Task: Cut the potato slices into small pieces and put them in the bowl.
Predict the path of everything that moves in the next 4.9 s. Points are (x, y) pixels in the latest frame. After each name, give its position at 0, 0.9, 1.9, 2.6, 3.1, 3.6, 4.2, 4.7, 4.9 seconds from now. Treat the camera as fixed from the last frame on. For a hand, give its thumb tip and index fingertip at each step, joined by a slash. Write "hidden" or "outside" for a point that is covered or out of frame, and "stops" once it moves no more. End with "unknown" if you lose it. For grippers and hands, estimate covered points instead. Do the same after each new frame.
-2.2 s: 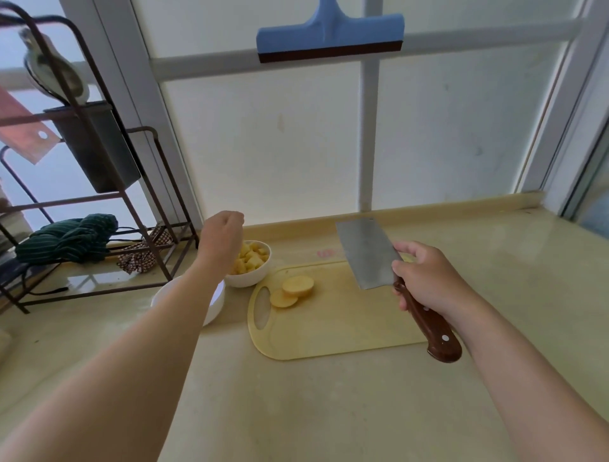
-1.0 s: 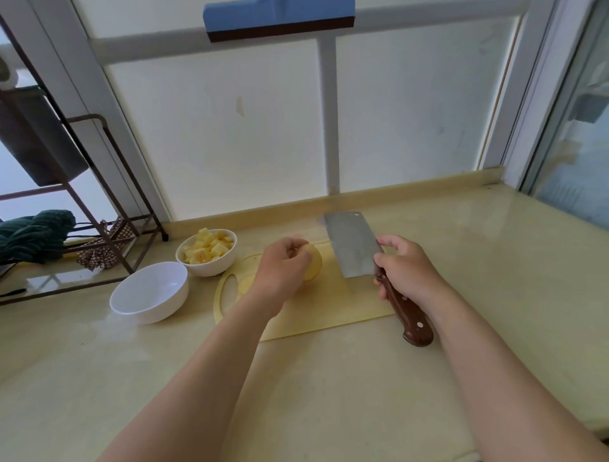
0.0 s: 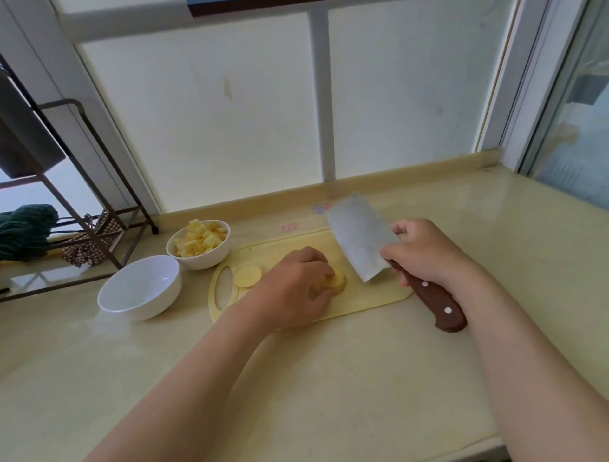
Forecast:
cleaver with brown wooden handle: (371, 246) (333, 257) (318, 248) (331, 264) (330, 266) (330, 260) (334, 262) (341, 271) (342, 273)
left hand: (331, 291)/(334, 274) (332, 289)/(337, 285) (328, 291)/(330, 289) (329, 290)/(331, 286) (332, 291)/(332, 287) (320, 289)/(322, 293) (323, 287)/(326, 290) stops
right hand: (391, 253)/(383, 245) (355, 255)/(357, 251) (340, 258)/(306, 204) (354, 260)/(306, 214) (352, 267)/(310, 223) (351, 261)/(314, 214) (357, 256)/(311, 215) (364, 263)/(318, 222) (363, 267)/(318, 226)

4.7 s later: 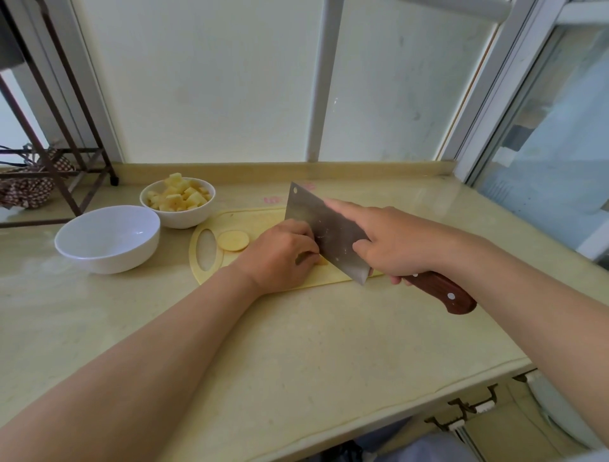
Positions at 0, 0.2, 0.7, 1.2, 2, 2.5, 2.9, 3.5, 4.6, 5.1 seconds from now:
cleaver with brown wooden handle: (340, 241) (340, 243) (321, 238) (345, 224) (350, 233) (347, 234) (345, 210) (350, 205) (366, 215) (349, 234)
thick potato slice: (321, 259) (319, 260) (321, 255) (323, 250) (316, 246) (316, 250) (313, 255) (313, 255) (318, 250) (317, 250)
left hand: (315, 258)/(317, 257) (315, 257)/(317, 257) (314, 257)/(316, 254) (311, 254)/(312, 255) (314, 255)/(316, 226) (316, 256)/(314, 236) (286, 204)/(291, 203) (298, 203)/(310, 207) (313, 262)/(322, 235) (317, 264)/(313, 235)
right hand: (363, 235)/(322, 192) (362, 238)/(322, 195) (340, 240)/(303, 193) (370, 225)/(339, 181) (366, 238)/(354, 197) (362, 240)/(346, 199) (359, 222)/(351, 185) (362, 217)/(355, 180) (379, 226)/(371, 186) (370, 238)/(345, 187)

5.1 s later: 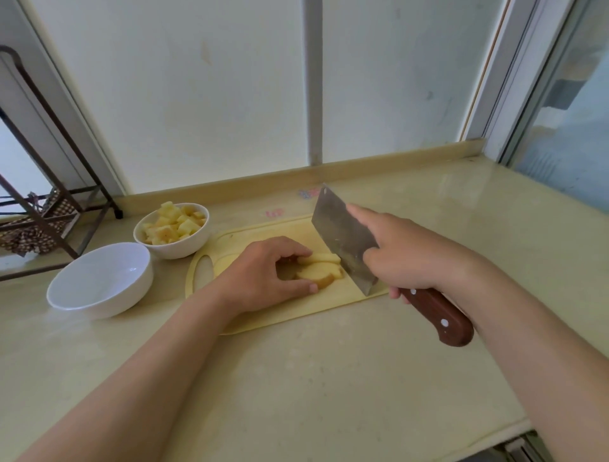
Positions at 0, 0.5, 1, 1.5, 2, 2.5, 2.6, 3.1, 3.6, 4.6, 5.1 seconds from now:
cleaver with brown wooden handle: (352, 248) (337, 238) (345, 242) (341, 259) (321, 247) (331, 243) (328, 245) (340, 268) (311, 246) (336, 273) (302, 250)
thick potato slice: (319, 270) (318, 269) (325, 274) (324, 279) (322, 278) (320, 276) (319, 278) (318, 280) (315, 280) (311, 280) (306, 279)
left hand: (319, 286)/(314, 251) (327, 283)/(315, 255) (320, 279)/(322, 273) (319, 279)/(322, 273) (318, 281)/(319, 275) (311, 282)/(313, 273) (312, 281)/(313, 273) (312, 280)/(313, 275) (310, 283)/(307, 278) (303, 277)/(305, 274) (302, 278)/(303, 273)
right hand: (377, 252)/(343, 194) (359, 241)/(327, 189) (371, 242)/(332, 183) (367, 261)/(323, 205) (341, 256)/(310, 197) (355, 249)/(318, 190) (353, 250)/(315, 191) (366, 269)/(318, 213) (333, 255)/(302, 201) (361, 272)/(312, 217) (321, 258)/(291, 202)

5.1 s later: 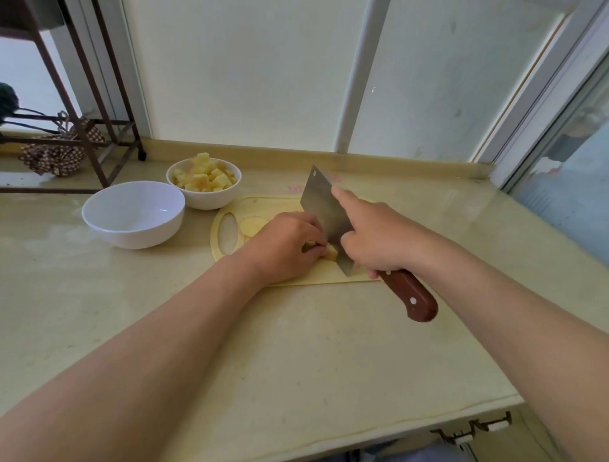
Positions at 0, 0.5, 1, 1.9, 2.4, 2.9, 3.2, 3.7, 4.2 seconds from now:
cleaver with brown wooden handle: (333, 224) (409, 226) (392, 252) (354, 212) (366, 209) (371, 208) (373, 205) (385, 208) (418, 251)
thick potato slice: (329, 252) (339, 246) stops
left hand: (324, 251)/(325, 247) (323, 249)/(323, 244) (334, 248)/(329, 214) (299, 174)/(338, 196) (312, 184)/(342, 209) (311, 183)/(341, 203) (315, 184)/(343, 208) (307, 179)/(341, 205) (339, 213)/(341, 205)
right hand: (351, 234)/(330, 178) (432, 235)/(416, 188) (409, 265)/(402, 228) (369, 230)/(369, 194) (379, 225)/(381, 200) (381, 225)/(387, 198) (384, 221)/(388, 199) (398, 227)/(402, 196) (436, 267)/(432, 231)

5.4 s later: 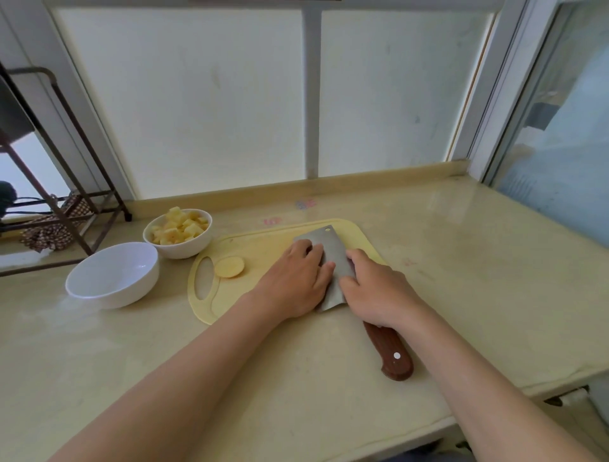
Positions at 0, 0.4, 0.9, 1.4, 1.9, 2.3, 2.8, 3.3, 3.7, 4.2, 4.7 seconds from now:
cleaver with brown wooden handle: (338, 271) (353, 267) (333, 227) (176, 236) (156, 240) (198, 231) (378, 253) (366, 265) (339, 257) (235, 251) (311, 246)
round potato slice: (228, 267) (228, 267) (228, 267) (228, 267) (228, 267) (228, 267) (228, 267) (228, 267) (228, 267) (228, 267) (253, 265)
left hand: (329, 261)/(317, 267) (342, 253)/(334, 257) (325, 208)/(309, 224) (166, 220)/(160, 239) (113, 237)/(128, 243) (123, 213)/(138, 207) (315, 254)/(324, 240) (318, 247)/(317, 258) (301, 225)/(302, 225) (115, 243)/(115, 254) (246, 263)/(249, 237)
right hand: (344, 270)/(344, 255) (362, 271)/(350, 248) (343, 229)/(335, 203) (189, 237)/(172, 217) (181, 240)/(166, 215) (222, 232)/(211, 206) (400, 260)/(388, 237) (386, 268)/(370, 245) (361, 260)/(349, 232) (261, 255)/(248, 225) (333, 252)/(322, 224)

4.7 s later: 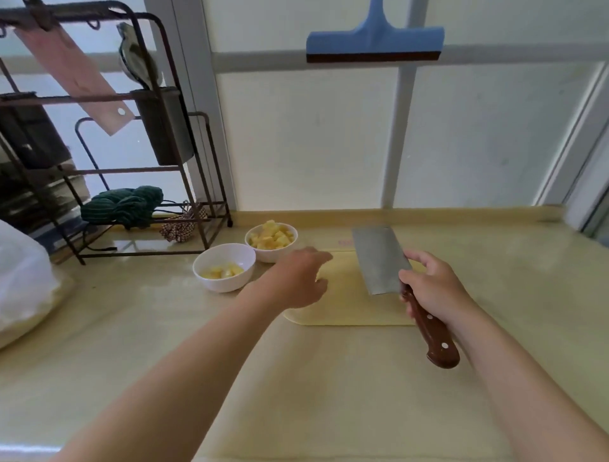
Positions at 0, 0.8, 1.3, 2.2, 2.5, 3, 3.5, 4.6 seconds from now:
cleaver with brown wooden handle: (383, 269) (410, 269) (418, 269) (415, 277) (400, 271) (394, 268) (408, 282) (403, 274)
round potato slice: (327, 277) (366, 281) (368, 285) (384, 288) (390, 294) (390, 298) hidden (392, 295)
left hand: (325, 274)/(329, 252) (360, 265)/(368, 267) (356, 268)/(360, 266) (383, 295)/(387, 291) (388, 303)/(386, 302) (385, 300)/(393, 299) stops
right hand: (405, 277)/(397, 251) (428, 280)/(424, 255) (436, 281)/(433, 255) (435, 279)/(420, 245) (419, 284)/(396, 237) (413, 277)/(389, 226) (430, 288)/(391, 239) (425, 280)/(391, 231)

